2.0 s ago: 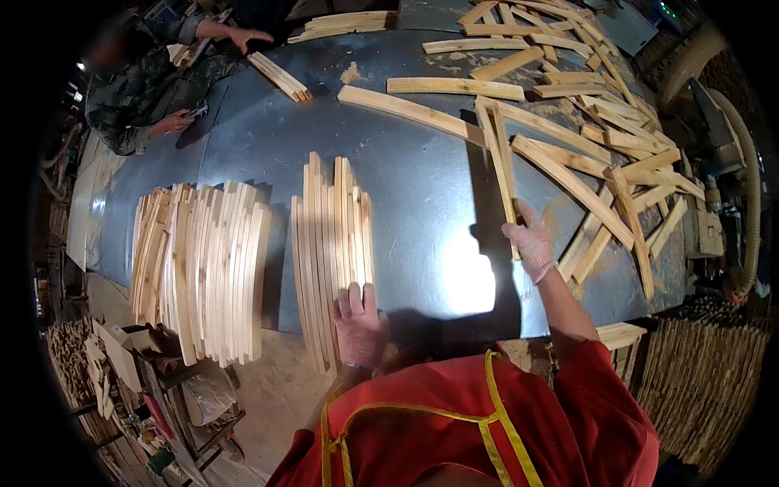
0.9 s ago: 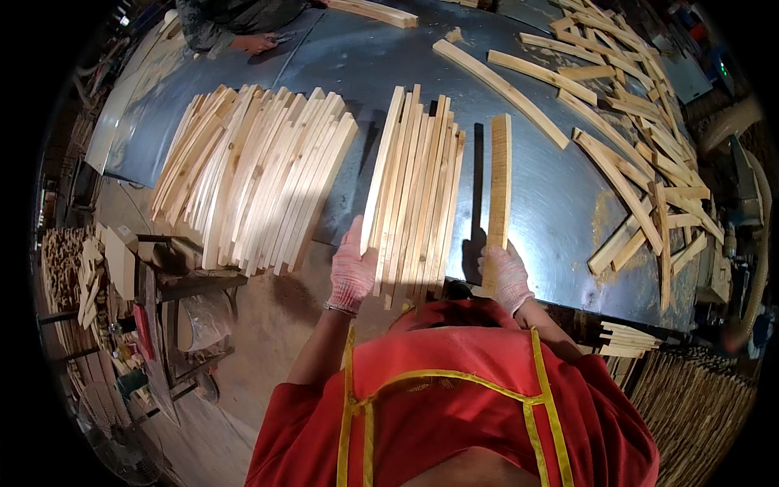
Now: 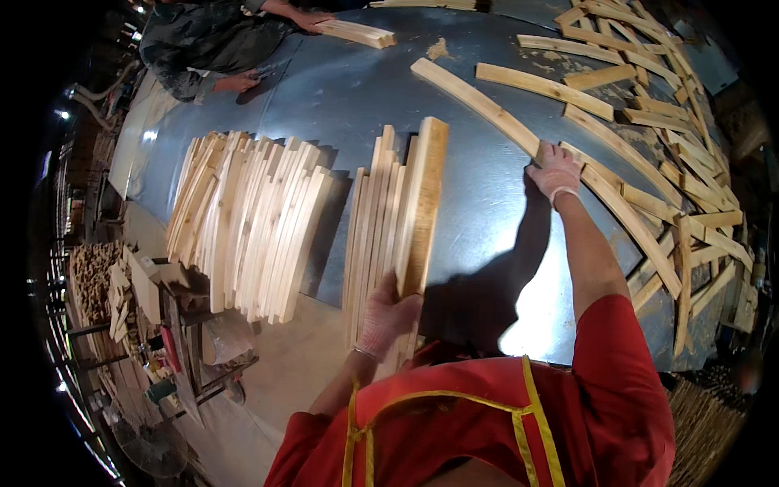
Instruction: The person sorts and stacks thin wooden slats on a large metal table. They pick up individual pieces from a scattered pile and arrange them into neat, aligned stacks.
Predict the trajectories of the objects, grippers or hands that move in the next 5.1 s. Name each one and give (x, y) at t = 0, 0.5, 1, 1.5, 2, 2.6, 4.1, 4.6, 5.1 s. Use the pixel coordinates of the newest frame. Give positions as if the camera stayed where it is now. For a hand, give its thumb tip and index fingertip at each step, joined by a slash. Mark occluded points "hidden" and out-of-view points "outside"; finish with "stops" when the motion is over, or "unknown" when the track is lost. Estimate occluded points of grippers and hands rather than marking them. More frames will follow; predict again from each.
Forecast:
bundle of aligned wooden slats: (377, 237) (377, 237) (390, 258) (392, 251) stops
pair of curved wooden slats: (420, 219) (316, 258) (311, 261) (311, 261) (311, 261) (311, 261) hidden hidden hidden
long curved wooden slat: (483, 105) (482, 206) (440, 246) (444, 250) (444, 250) (444, 250) (433, 259) (434, 268) (413, 267)
knotty wooden slat: hidden hidden hidden (625, 218) (502, 169) (490, 283) (456, 254) (453, 264) (448, 282)
left hand: (416, 295)/(407, 272) (300, 311)/(291, 290) (375, 263)/(350, 241) (371, 249)/(343, 235) (374, 245)/(346, 237) (370, 301)/(347, 280) (431, 326)/(431, 315) (440, 338)/(437, 325) (409, 329)/(410, 319)
right hand: (532, 169)/(544, 142) (486, 270)/(482, 261) (427, 319)/(443, 295) (472, 218)/(475, 196) (532, 200)/(546, 179) (486, 332)/(494, 310) (453, 286)/(447, 280) (451, 288)/(452, 272) (446, 286)/(459, 271)

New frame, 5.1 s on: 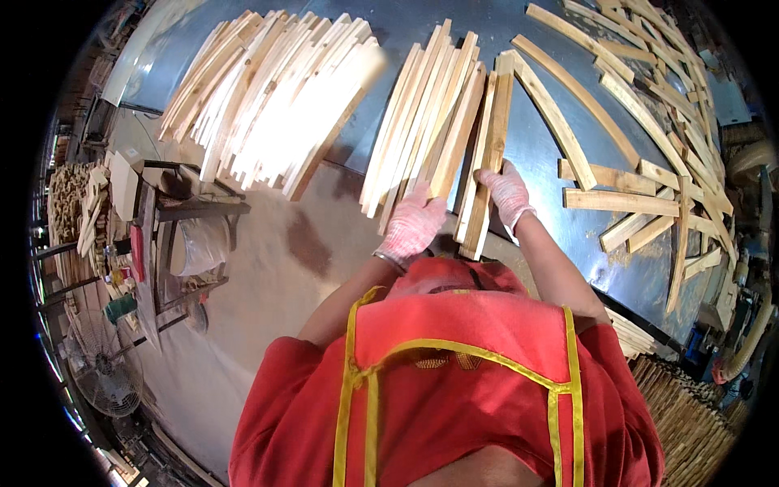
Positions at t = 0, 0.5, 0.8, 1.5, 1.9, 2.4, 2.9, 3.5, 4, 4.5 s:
bundle of aligned wooden slats: (417, 122) (417, 122) (431, 129) (467, 135) (472, 140) (477, 140) (473, 141) (465, 98) (412, 13) outside
long curved wooden slat: (456, 134) (354, 125) (358, 113) (346, 129) (346, 129) (346, 129) (346, 129) hidden hidden hidden
knotty wooden slat: (493, 152) (476, 135) (477, 123) (512, 133) (508, 135) (510, 125) (509, 117) hidden hidden hidden
pale wooden slat: hidden hidden (391, 127) (424, 135) (416, 132) (399, 121) (414, 113) (345, 126) hidden hidden
left hand: (438, 203)/(437, 198) (320, 189)/(314, 175) (334, 174)/(325, 162) (420, 147)/(420, 159) (418, 134)/(414, 139) (389, 112)/(403, 122) (414, 146)/(400, 131) (450, 146)/(418, 127) (397, 28)/(373, 26) outside
right hand: (478, 171)/(488, 165) (453, 167)/(496, 150) (449, 167)/(484, 145) (504, 153)/(507, 139) (493, 156)/(521, 137) (500, 155)/(527, 144) (492, 161)/(521, 150) (496, 140)/(508, 140) (447, 23)/(456, 33) outside

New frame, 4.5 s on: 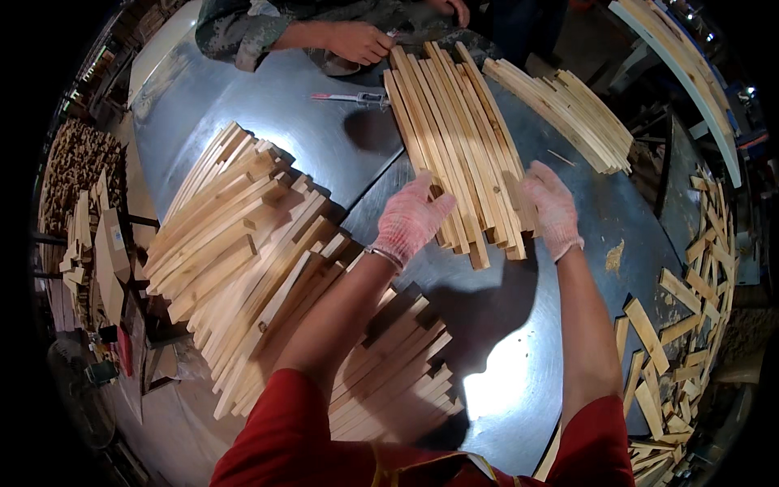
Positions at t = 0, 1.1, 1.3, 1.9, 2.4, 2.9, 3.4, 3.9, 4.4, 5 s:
bundle of aligned wooden slats: (456, 146) (491, 179) stops
curved pale wooden slat: hidden (555, 432) (578, 428) (556, 448) (485, 438) (473, 403) (494, 395) (512, 440) (503, 435) (507, 414)
flat knotty wooden slat: (592, 441) (592, 441) (592, 441) (592, 441) (570, 429) (564, 438) stops
long tan wooden slat: hidden hidden hidden hidden (595, 435) (557, 412) (529, 429) (505, 439) (501, 456) (488, 436)
left hand: (452, 203)/(429, 187) (490, 432)/(502, 413) (488, 426)/(500, 406) (501, 455)/(498, 428) (444, 448)/(449, 426) (454, 433)/(452, 414) (449, 412)/(452, 383) (473, 444)/(482, 414) (466, 452)/(467, 422) (456, 446)/(467, 428)
right hand: (527, 185)/(535, 169) (534, 447)/(573, 422) (556, 432)/(592, 414) (557, 431)/(576, 413) (519, 456)/(545, 448) (567, 416)/(589, 398) (520, 458)/(545, 430) (492, 464)/(509, 445) (482, 468)/(502, 450) (594, 408)/(609, 395)

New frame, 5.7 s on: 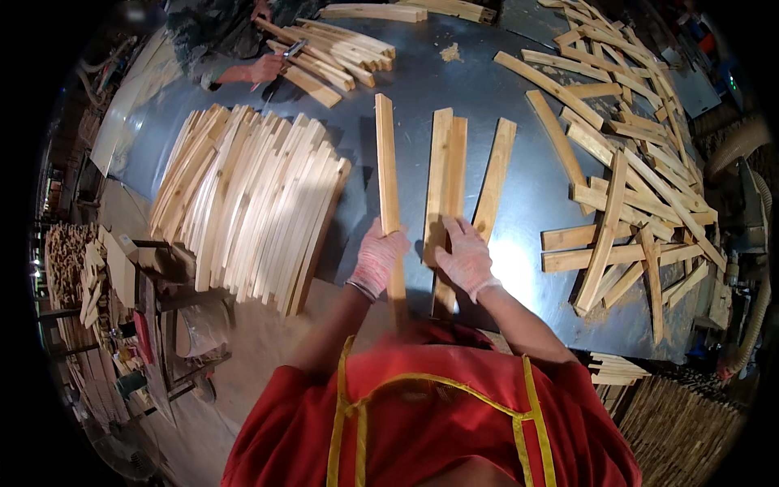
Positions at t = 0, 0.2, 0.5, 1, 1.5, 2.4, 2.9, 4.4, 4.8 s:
curved pale wooden slat: (388, 177) (383, 191) (386, 190) (441, 173) (455, 191) (476, 205) (460, 201) (458, 200) (467, 195)
flat knotty wooden slat: (493, 183) (493, 183) (493, 183) (496, 173) (472, 193) (480, 221) hidden hidden hidden
long tan wooden slat: (392, 213) (382, 228) (381, 222) (446, 208) hidden hidden hidden hidden hidden
two flat wooden slats: (446, 195) (442, 193) (451, 186) (465, 192) stops
tan wooden slat: (557, 144) (557, 144) (557, 144) (557, 144) (564, 143) (565, 261) (565, 261) (565, 261) hidden
light curved wooden slat: (605, 231) (605, 231) (605, 231) (605, 231) (605, 231) (605, 231) (577, 145) (573, 189) (568, 175)
left hand: (405, 233)/(402, 227) (391, 247)/(389, 238) (387, 251)/(386, 239) (450, 231)/(444, 221) (477, 236)/(470, 220) (482, 241)/(474, 214) (449, 242)/(434, 229) (451, 242)/(430, 209) (474, 257)/(449, 228)
right hand: (436, 250)/(443, 220) (435, 258)/(442, 223) (464, 255)/(468, 221) (490, 231)/(503, 202) (558, 170)/(566, 158) (476, 270)/(478, 250) (544, 195)/(565, 179) (560, 236)/(555, 217) (482, 228)/(495, 214)

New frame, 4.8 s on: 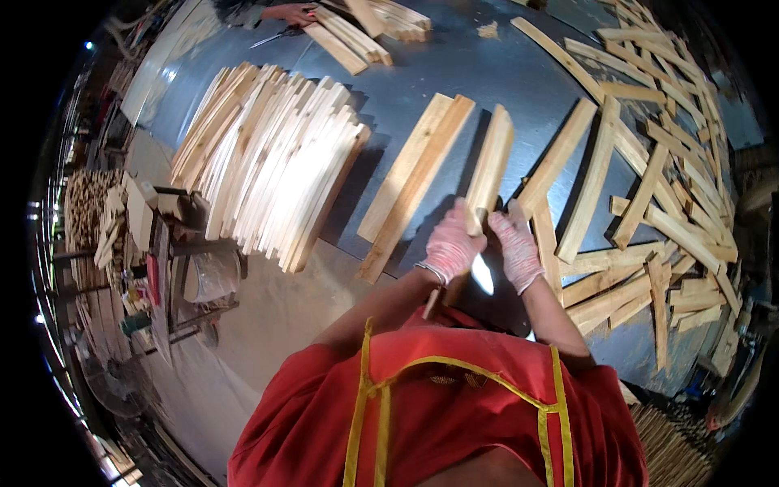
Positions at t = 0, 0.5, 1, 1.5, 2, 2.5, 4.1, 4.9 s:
curved pale wooden slat: (484, 177) (531, 210) (550, 195) (546, 195) (513, 210) (433, 203) (443, 175) (445, 171)
two flat wooden slats: (415, 177) (418, 164) (403, 165) (409, 188) (411, 182) (400, 190) (339, 193) (339, 193)
narrow wooden slat: hidden hidden hidden hidden hidden hidden (471, 192) (460, 173)
long broad wooden slat: hidden hidden hidden hidden hidden hidden (583, 270) (555, 231)
left hand: (483, 241)/(462, 207) (404, 222)/(385, 194) (383, 227)/(369, 194) (405, 246)/(405, 225) (403, 237)/(387, 204) (388, 255)/(383, 222) (434, 235)/(419, 193) (426, 238)/(420, 194)
right hand: (494, 213)/(512, 201) (520, 220)/(530, 212) (545, 193)/(560, 187) (544, 185)/(558, 180) (505, 194)/(517, 190) (415, 210)/(456, 198) (449, 236)/(461, 232) (563, 234)/(553, 237)

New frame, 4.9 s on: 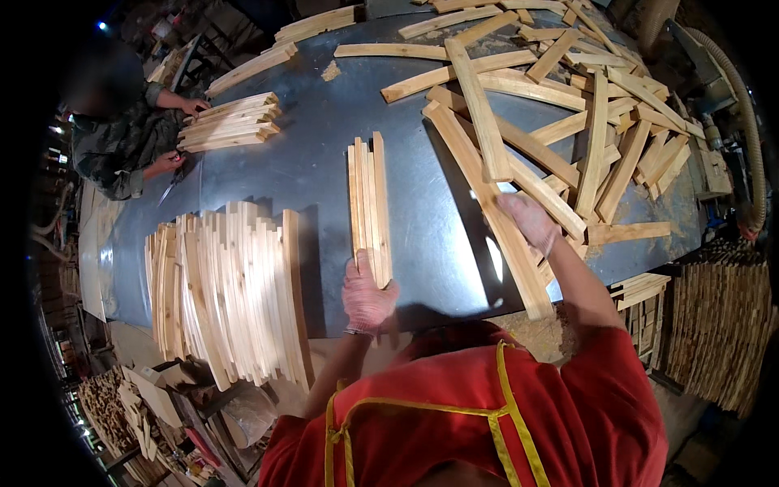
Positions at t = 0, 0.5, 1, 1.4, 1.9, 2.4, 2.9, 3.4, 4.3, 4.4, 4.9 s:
curved pale wooden slat: (368, 219) (370, 218) (349, 240) (296, 253) (365, 233) (364, 235) (345, 268) (348, 255) (349, 246) (352, 244) (367, 226)
narrow wooden slat: (381, 213) (383, 210) (363, 231) hidden hidden hidden hidden hidden hidden hidden hidden
broad pale wooden slat: (480, 110) (472, 77) (412, 211) (304, 267) (367, 236) hidden hidden hidden hidden hidden hidden
long broad wooden slat: (491, 205) (474, 196) (474, 196) (474, 196) (476, 194) (429, 215) (397, 262) (399, 251) (362, 239) (363, 238) hidden
short yellowish wooden slat: hidden hidden hidden hidden (461, 133) (461, 133) (461, 133) (461, 133) (460, 108) (456, 136) (383, 227)
left hand: (390, 284)/(360, 253) (390, 284)/(362, 252) (362, 300)/(339, 272) (325, 316)/(296, 289) (380, 296)/(351, 263) (377, 295)/(349, 264) (365, 323)/(332, 293) (369, 309)/(338, 282) (370, 309)/(341, 280) (370, 308)/(342, 278) (390, 284)/(356, 255)
right hand: (499, 202)/(494, 209) (496, 137)/(506, 120) (427, 244)/(423, 235) (335, 344)/(335, 325) (482, 228)/(498, 200) (435, 239)/(431, 232) (409, 272)/(394, 264) (402, 262)/(407, 252) (476, 187)/(484, 164) (475, 210)/(476, 188) (394, 331)/(395, 316)

